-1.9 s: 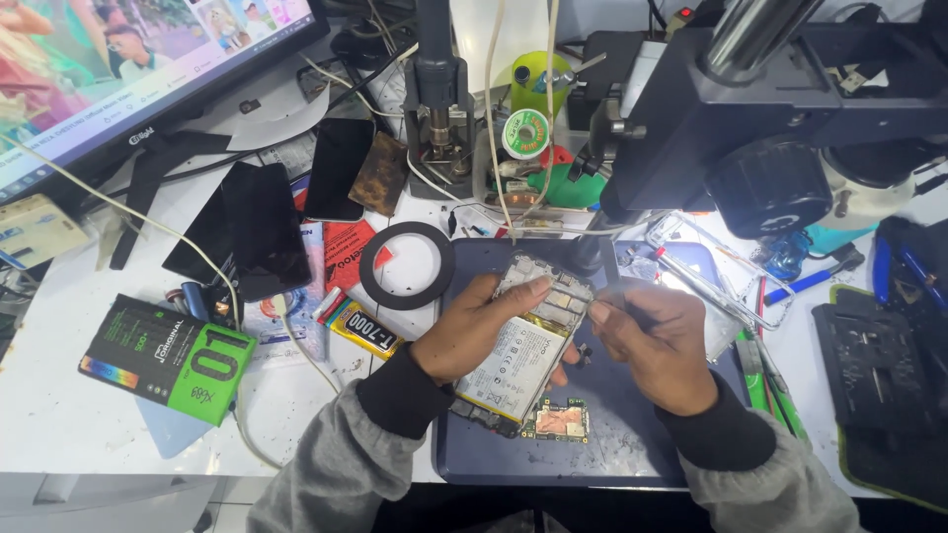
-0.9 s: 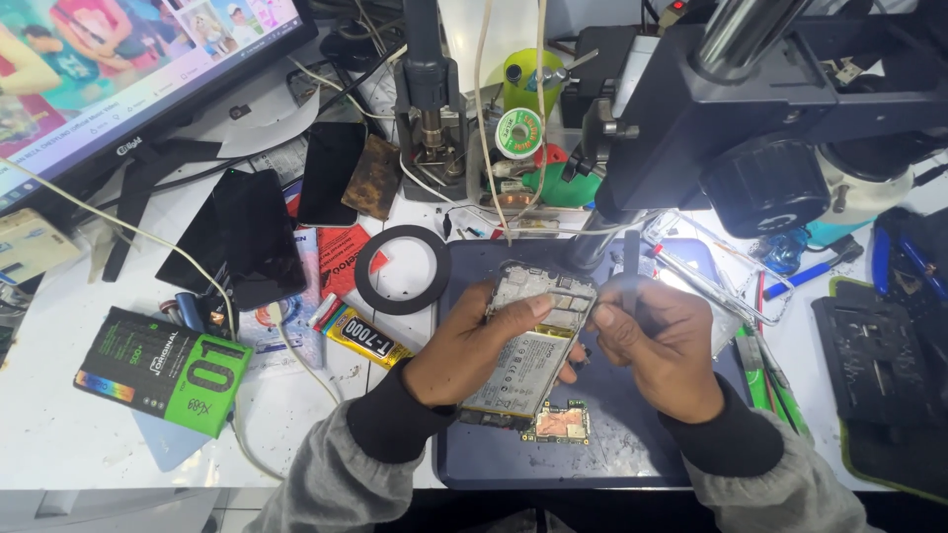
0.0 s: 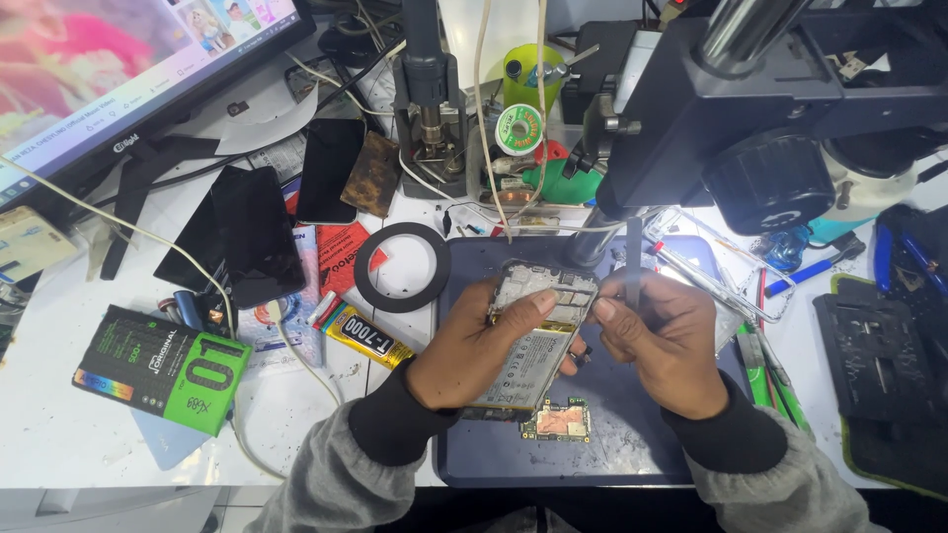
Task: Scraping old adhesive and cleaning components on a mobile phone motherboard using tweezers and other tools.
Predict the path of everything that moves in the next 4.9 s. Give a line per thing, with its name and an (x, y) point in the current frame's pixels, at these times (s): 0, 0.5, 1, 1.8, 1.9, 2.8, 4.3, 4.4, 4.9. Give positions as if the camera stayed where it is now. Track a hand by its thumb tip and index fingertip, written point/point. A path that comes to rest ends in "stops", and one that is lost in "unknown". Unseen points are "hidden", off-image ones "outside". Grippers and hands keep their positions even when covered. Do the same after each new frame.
opened phone chassis with battery: (529, 341) (535, 339) (540, 335) (540, 336) (541, 335) (538, 337) (525, 309) (525, 309) (536, 311)
long metal tweezers: (633, 265) (632, 268) (633, 268) (631, 266) (631, 266) (635, 264) (689, 386) (689, 387) (648, 415)
left hand: (564, 298)/(581, 333) (559, 306)/(581, 317) (558, 301)/(575, 311) (558, 301)/(574, 313) (558, 299)/(574, 314) (560, 303)/(571, 318) (542, 293)/(537, 275) (543, 296)/(539, 278) (550, 305)/(532, 285)
right hand: (605, 299)/(595, 304) (605, 295)/(594, 306) (605, 295)/(596, 306) (609, 298)/(597, 302) (609, 298)/(596, 302) (612, 298)/(603, 312) (616, 323)/(626, 315) (616, 325)/(625, 315) (591, 345)/(598, 331)

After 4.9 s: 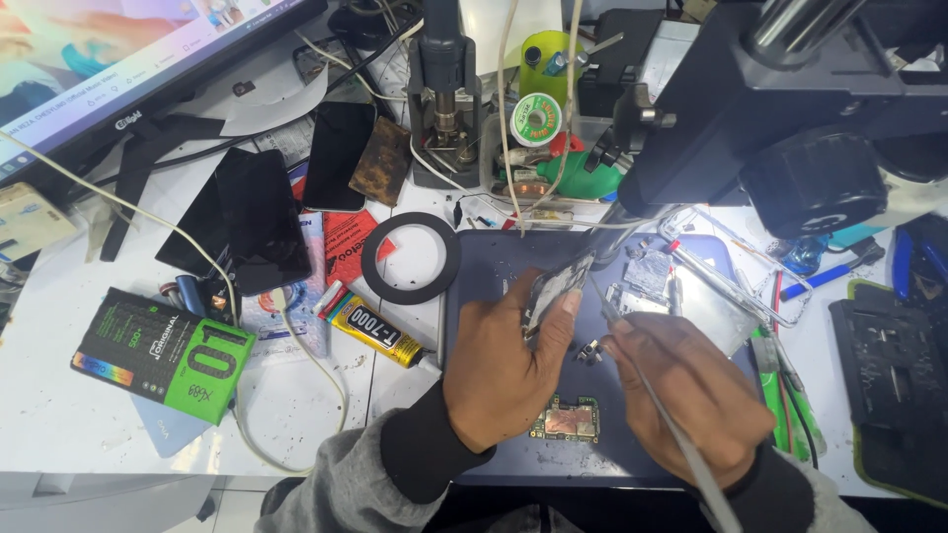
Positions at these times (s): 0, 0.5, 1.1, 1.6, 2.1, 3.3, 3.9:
opened phone chassis with battery: (552, 306) (541, 333) (534, 320) (536, 334) (542, 325) (556, 316) (558, 326)
long metal tweezers: (670, 419) (689, 314) (678, 296) (772, 287) (775, 292) (699, 296) (730, 295)
left hand: (570, 301)/(548, 280) (555, 267)/(588, 291) (550, 254)/(582, 289) (569, 376)/(581, 300) (565, 359)/(582, 279) (610, 259)/(599, 311) (602, 269)/(597, 316)
right hand: (611, 344)/(619, 330) (655, 287)/(629, 275) (652, 262)/(609, 261) (732, 257)/(681, 266) (733, 261)/(685, 270) (611, 264)/(596, 284) (621, 281)/(609, 291)

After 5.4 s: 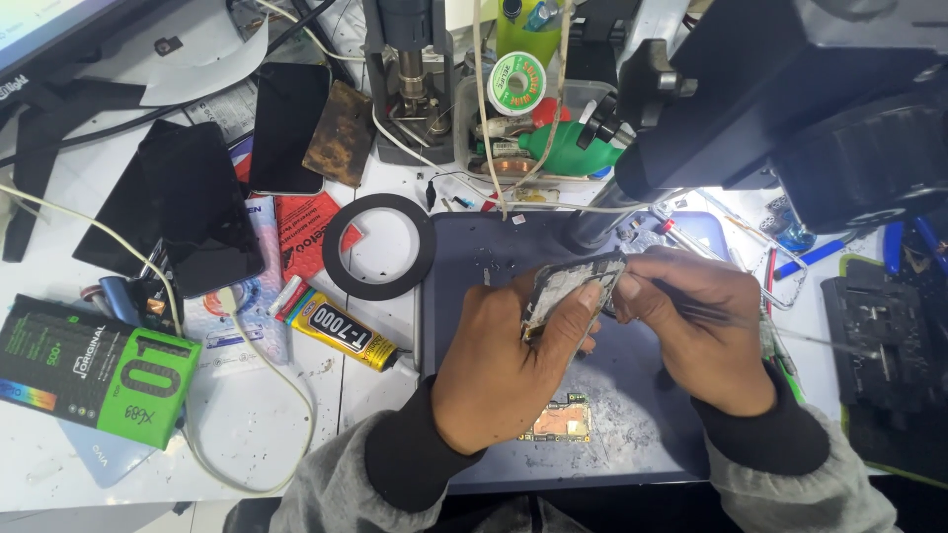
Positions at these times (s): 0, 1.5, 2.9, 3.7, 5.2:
opened phone chassis with battery: (563, 311) (545, 354) (612, 296) (669, 310) (658, 276)
long metal tweezers: (741, 323) (771, 350) outside outside outside
left hand: (594, 292)/(603, 289) (570, 273)/(589, 311) (604, 148)/(743, 203) (642, 263)/(740, 204) (661, 421)/(711, 146)
right hand: (621, 279)/(614, 307) (649, 303)/(629, 339) (749, 274)/(728, 282) (787, 308)/(784, 294) (788, 216)/(787, 189)

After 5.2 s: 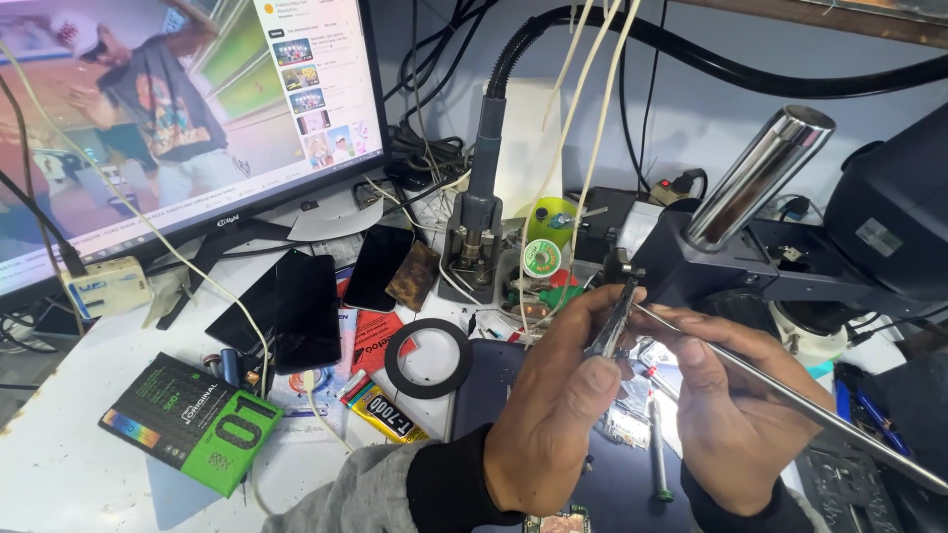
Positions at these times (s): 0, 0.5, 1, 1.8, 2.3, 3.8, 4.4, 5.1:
opened phone chassis with battery: (607, 338) (606, 340) (609, 345) (602, 386) (595, 396) (577, 385) (580, 392) (602, 385)
long metal tweezers: (792, 397) (791, 407) (780, 436) (823, 397) (827, 366) (840, 382) (845, 389) (801, 389)
left hand: (598, 360)/(635, 296) (602, 359)/(637, 294) (604, 363)/(639, 300) (573, 337)/(652, 318) (548, 321)/(649, 322) (525, 267)/(668, 306) (526, 275)/(672, 312) (577, 296)/(653, 327)
right hand: (683, 337)/(685, 326) (678, 338)/(681, 329) (669, 345)/(671, 339) (693, 336)/(688, 323) (711, 349)/(720, 333) (715, 350)/(724, 338) (719, 360)/(723, 344) (682, 346)/(660, 351)

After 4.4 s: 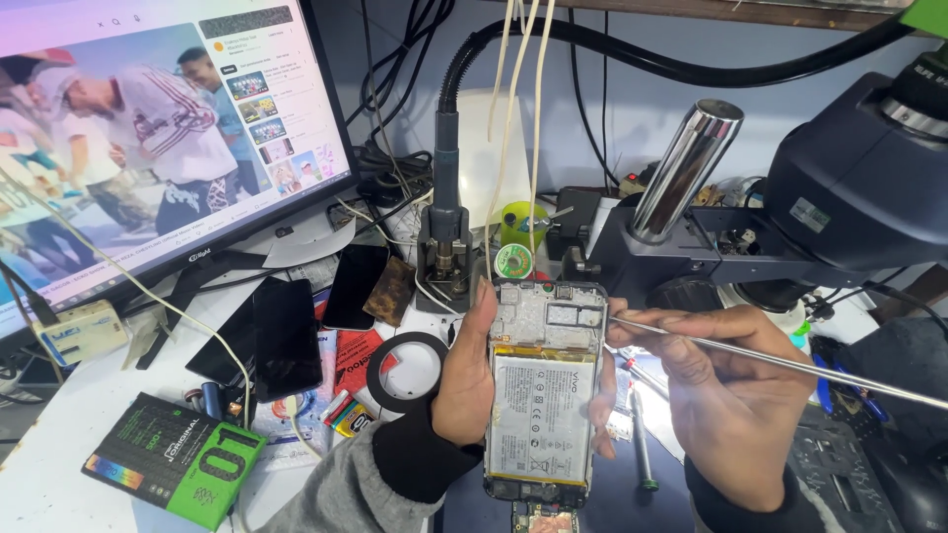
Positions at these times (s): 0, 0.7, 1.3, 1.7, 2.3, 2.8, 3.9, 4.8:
opened phone chassis with battery: (544, 391) (563, 381) (571, 376) (575, 377) (570, 382) (566, 383) (559, 382) (550, 400)
long metal tweezers: (781, 363) (747, 368) (760, 437) (705, 432) (761, 417) (744, 413) (773, 429) (797, 392)
left hand: (483, 281)/(625, 304) (531, 298)/(609, 320) (574, 323)/(581, 296) (582, 335)/(588, 312) (578, 323)/(587, 305) (574, 319)/(582, 299) (574, 317)/(580, 297) (573, 316)/(586, 308)
right hand: (665, 346)/(670, 331) (636, 336)/(618, 343) (641, 337)/(624, 366) (636, 344)/(642, 380) (637, 343)/(625, 381) (638, 343)/(625, 382) (634, 340)/(622, 370) (641, 335)/(622, 377)

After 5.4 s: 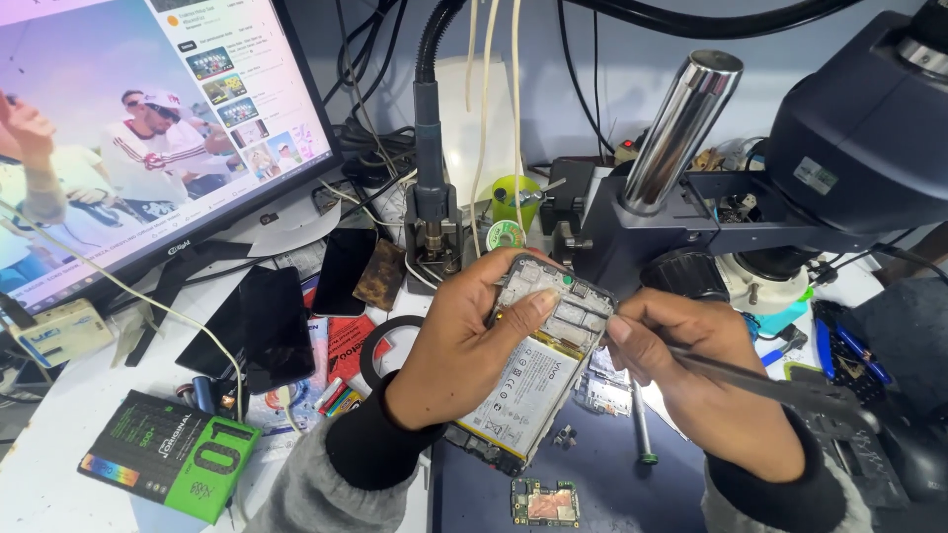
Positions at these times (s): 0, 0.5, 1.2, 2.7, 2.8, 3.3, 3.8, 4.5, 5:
opened phone chassis with battery: (529, 363) (530, 365) (504, 352) (524, 334) (532, 344) (562, 368) (568, 375) (567, 370) (525, 348)
long metal tweezers: (748, 381) (769, 381) outside (769, 415) stops
blue-handled cutting pliers: (843, 345) (843, 345) (843, 345) hidden (891, 461) (636, 410) (637, 409) (629, 397) (670, 398)
left hand: (551, 292)/(563, 270) (556, 295)/(563, 280) (514, 282)/(505, 282) (526, 261)/(529, 244) (538, 267)/(544, 246) (572, 297)/(577, 288) (580, 303)/(584, 294) (566, 302)/(572, 281) (526, 267)/(528, 242)
right hand: (610, 320)/(622, 370) (611, 328)/(616, 370) (841, 367)/(881, 428) unknown

